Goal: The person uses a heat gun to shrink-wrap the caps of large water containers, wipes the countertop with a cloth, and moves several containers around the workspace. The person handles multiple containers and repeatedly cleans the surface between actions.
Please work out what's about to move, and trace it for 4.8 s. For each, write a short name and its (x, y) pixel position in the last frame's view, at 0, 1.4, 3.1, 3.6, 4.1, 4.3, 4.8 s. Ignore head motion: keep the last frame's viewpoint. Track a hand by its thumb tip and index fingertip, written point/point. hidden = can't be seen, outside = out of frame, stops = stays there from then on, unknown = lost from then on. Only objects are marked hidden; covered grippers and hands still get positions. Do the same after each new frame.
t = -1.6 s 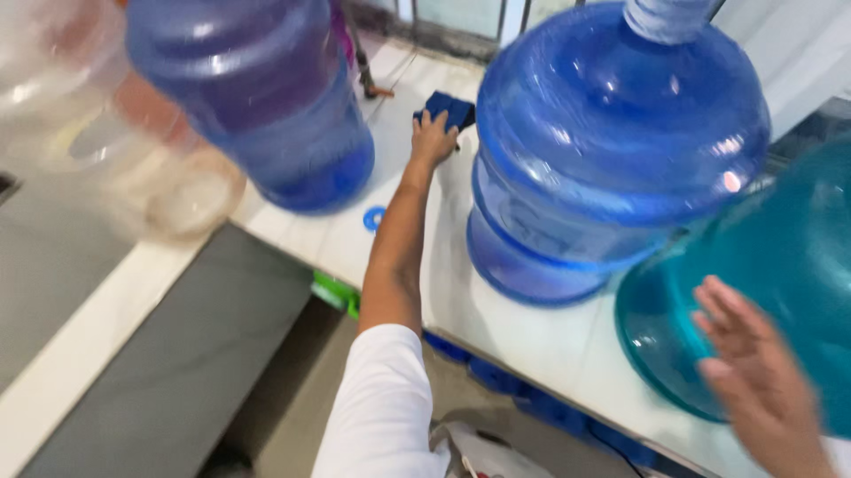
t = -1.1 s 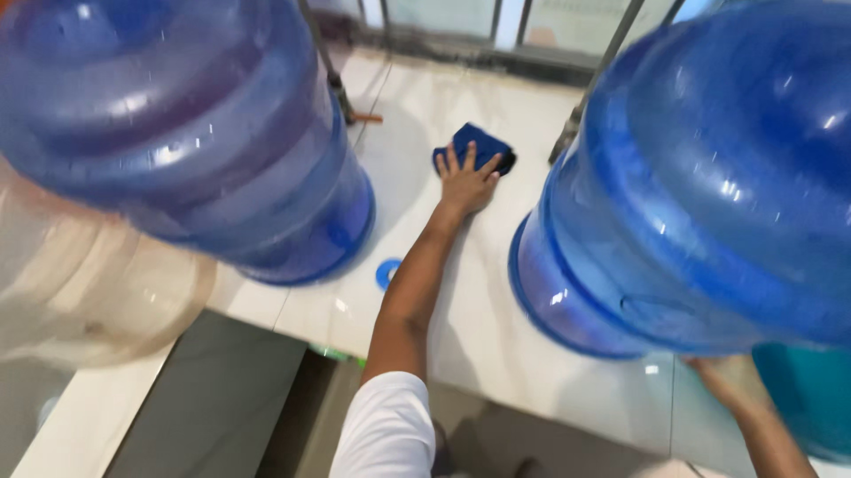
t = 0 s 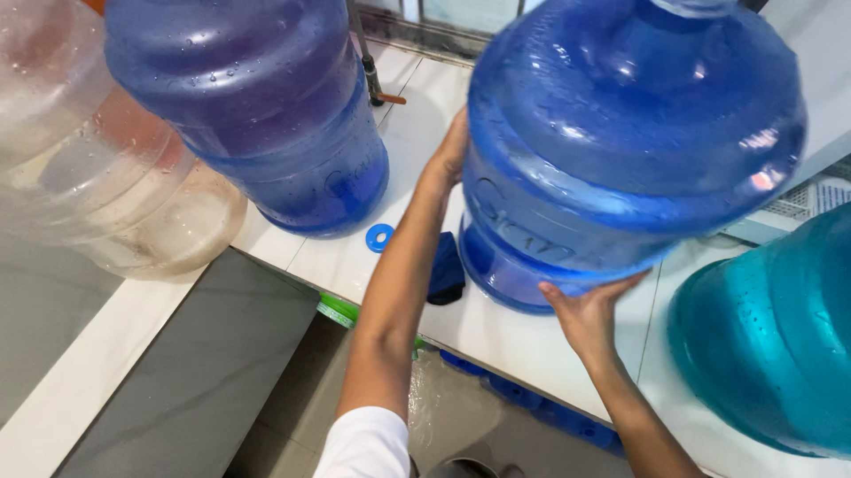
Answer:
blue and black cloth: (445, 270) (529, 242) (510, 253) stops
blue water jug with handwriting: (612, 153) (463, 85) (454, 17) (479, 18) stops
orange valve handle: (391, 98) hidden hidden (378, 75) (389, 103) stops
left hand: (480, 84)/(514, 90) (563, 274)/(573, 228) unknown
right hand: (542, 289)/(648, 269) (573, 282)/(610, 254) (394, 21)/outside (350, 95)/(341, 68) (365, 136)/(380, 105) (386, 141)/(400, 119) (400, 223)/(420, 197)

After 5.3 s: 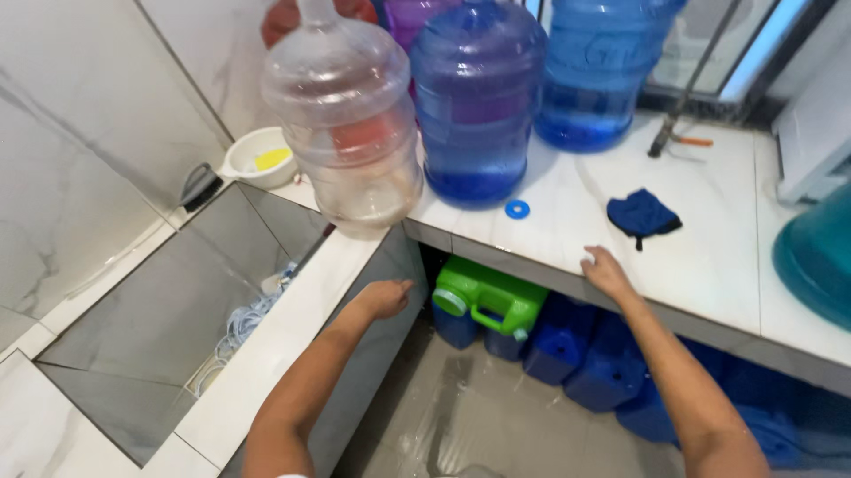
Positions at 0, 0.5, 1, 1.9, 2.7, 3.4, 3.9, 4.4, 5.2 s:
blue and black cloth: (642, 215) (643, 211) (637, 218) (737, 285) (777, 314) (796, 329) (799, 342) (797, 337) (723, 322)
clear water jug: (346, 122) (346, 122) (346, 122) (351, 147) (728, 172) (746, 196) stops
left hand: (412, 297)/(414, 286) (512, 242)/(515, 226) (344, 9)/outside outside outside outside (734, 125)/(735, 140) (725, 130)/(731, 137) (517, 153)/(522, 125)
right hand: (569, 249)/(575, 232) (606, 217)/(625, 196) (587, 216)/(606, 196) (694, 274)/(700, 248) (737, 302)/(756, 281) (710, 290)/(779, 272) (717, 301)/(776, 289) (716, 299)/(778, 283) (690, 310)/(721, 308)

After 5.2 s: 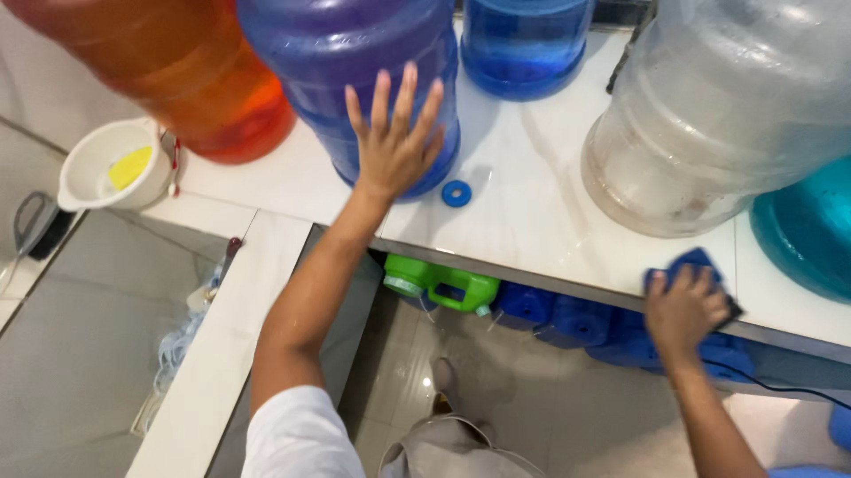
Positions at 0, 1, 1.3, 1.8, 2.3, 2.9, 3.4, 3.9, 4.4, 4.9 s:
blue and black cloth: (691, 284) (491, 189) (462, 182) (476, 124) (405, 207) (195, 272) (115, 356) (158, 299) (348, 241) (641, 279)
small blue ring cap: (456, 194) (456, 194) (418, 197) (329, 206) (292, 183) stops
left hand: (437, 124)/(436, 87) (289, 87)/(262, 46) (436, 220)/(435, 191) (340, 209)/(323, 189) (304, 182)/(282, 163) (181, 270)/(198, 250) (144, 338)/(154, 350) (159, 292)/(149, 285) (320, 225)/(326, 217) (637, 277)/(644, 251)
right hand: (656, 272)/(689, 264) (462, 211)/(470, 178) (469, 184)/(471, 163) (439, 127)/(456, 99) (375, 228)/(381, 199) (170, 252)/(178, 248) (39, 339)/(82, 336) (132, 272)/(149, 277) (375, 217)/(377, 210) (676, 252)/(664, 239)

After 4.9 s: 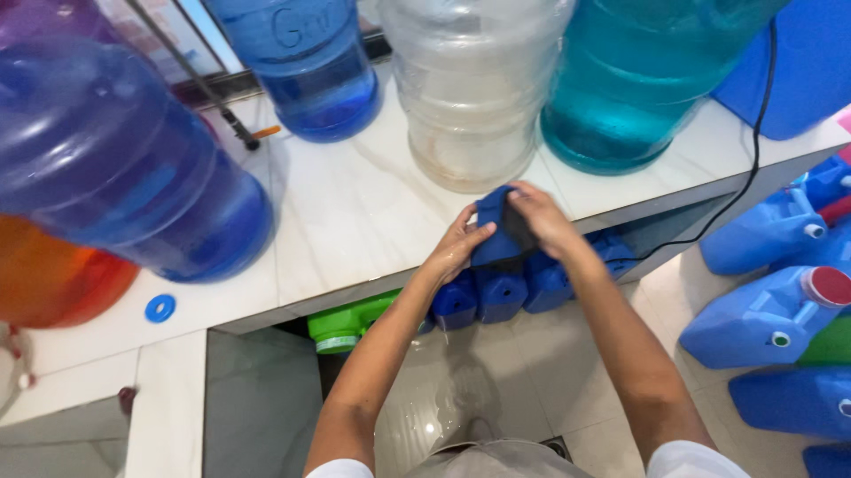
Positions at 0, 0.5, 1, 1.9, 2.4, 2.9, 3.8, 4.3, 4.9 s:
blue and black cloth: (501, 226) (550, 201) (458, 237) (386, 192) (319, 194) (308, 216) (239, 315) (203, 306) (120, 367)
small blue ring cap: (161, 308) (161, 308) (161, 308) (161, 308) (161, 308) (161, 308) (161, 308) (103, 365) (89, 370)
left hand: (495, 225)/(492, 204) (557, 236)/(556, 205) (453, 290)/(456, 265) (398, 233)/(394, 213) (356, 217)/(345, 203) (350, 239)/(339, 223) (202, 304)/(205, 299) (123, 353)/(97, 348) (204, 325)/(185, 309)
right hand: (511, 193)/(500, 188) (546, 183)/(577, 166) (439, 244)/(475, 213) (368, 172)/(385, 143) (283, 182)/(280, 153) (278, 215)/(263, 194) (206, 321)/(212, 286) (170, 321)/(163, 286) (103, 390)/(58, 386)

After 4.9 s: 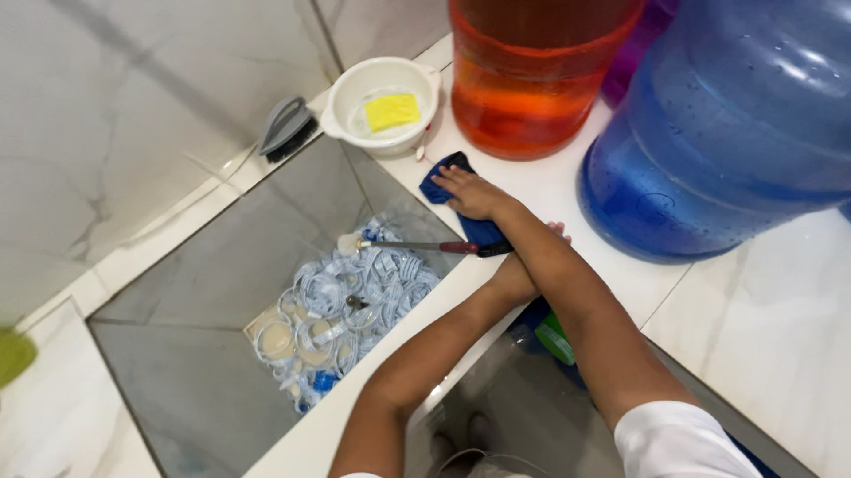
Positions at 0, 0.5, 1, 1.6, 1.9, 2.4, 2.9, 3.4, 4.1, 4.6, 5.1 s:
blue and black cloth: (463, 202) (336, 167) (233, 174) (322, 217) (364, 238) (725, 320) (829, 327) (739, 207) (722, 317) (557, 244) (497, 269)
left hand: (569, 261)/(570, 230) (316, 197)/(347, 200) (191, 147)/(215, 127) (275, 174)/(301, 161) (351, 196)/(378, 204) (711, 289)/(674, 280) (697, 304)/(707, 279) (629, 293)/(622, 259) (627, 282)/(620, 249) (424, 308)/(420, 283) (347, 400)/(352, 381)
right hand: (441, 205)/(424, 172) (320, 141)/(320, 107) (192, 141)/(200, 136) (259, 182)/(283, 200) (352, 168)/(357, 199) (823, 303)/outside (816, 284)/outside (700, 169)/(691, 159) (681, 320)/(685, 287) (534, 257)/(528, 230) (467, 295)/(484, 264)

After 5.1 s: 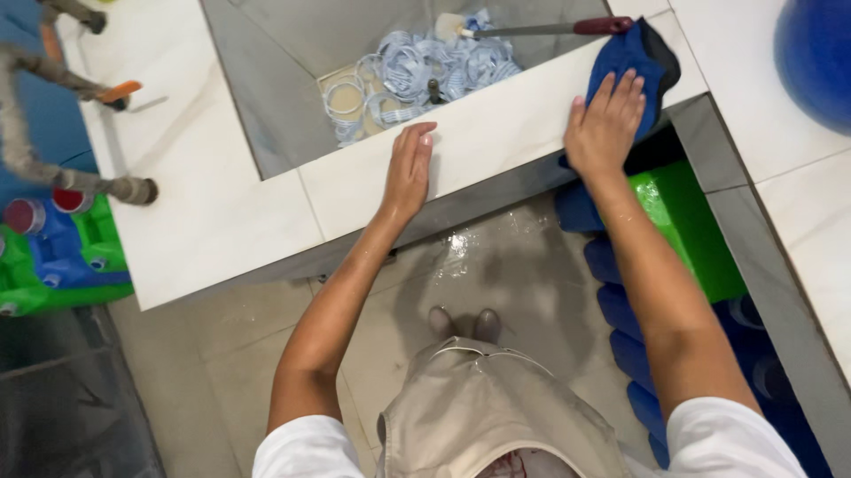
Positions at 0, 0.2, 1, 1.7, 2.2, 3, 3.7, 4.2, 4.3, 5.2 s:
blue and black cloth: (628, 82) (521, 111) (210, 229) (169, 274) outside outside outside outside outside outside
left hand: (426, 138)/(432, 129) (401, 171)/(405, 157) (160, 310)/(176, 294) (153, 271)/(155, 269) outside outside outside (782, 115)/(786, 108) outside (780, 196)/(817, 158)
right hand: (578, 101)/(614, 74) (476, 137)/(507, 105) (169, 269)/(167, 219) (155, 272)/(141, 258) outside outside outside outside outside outside

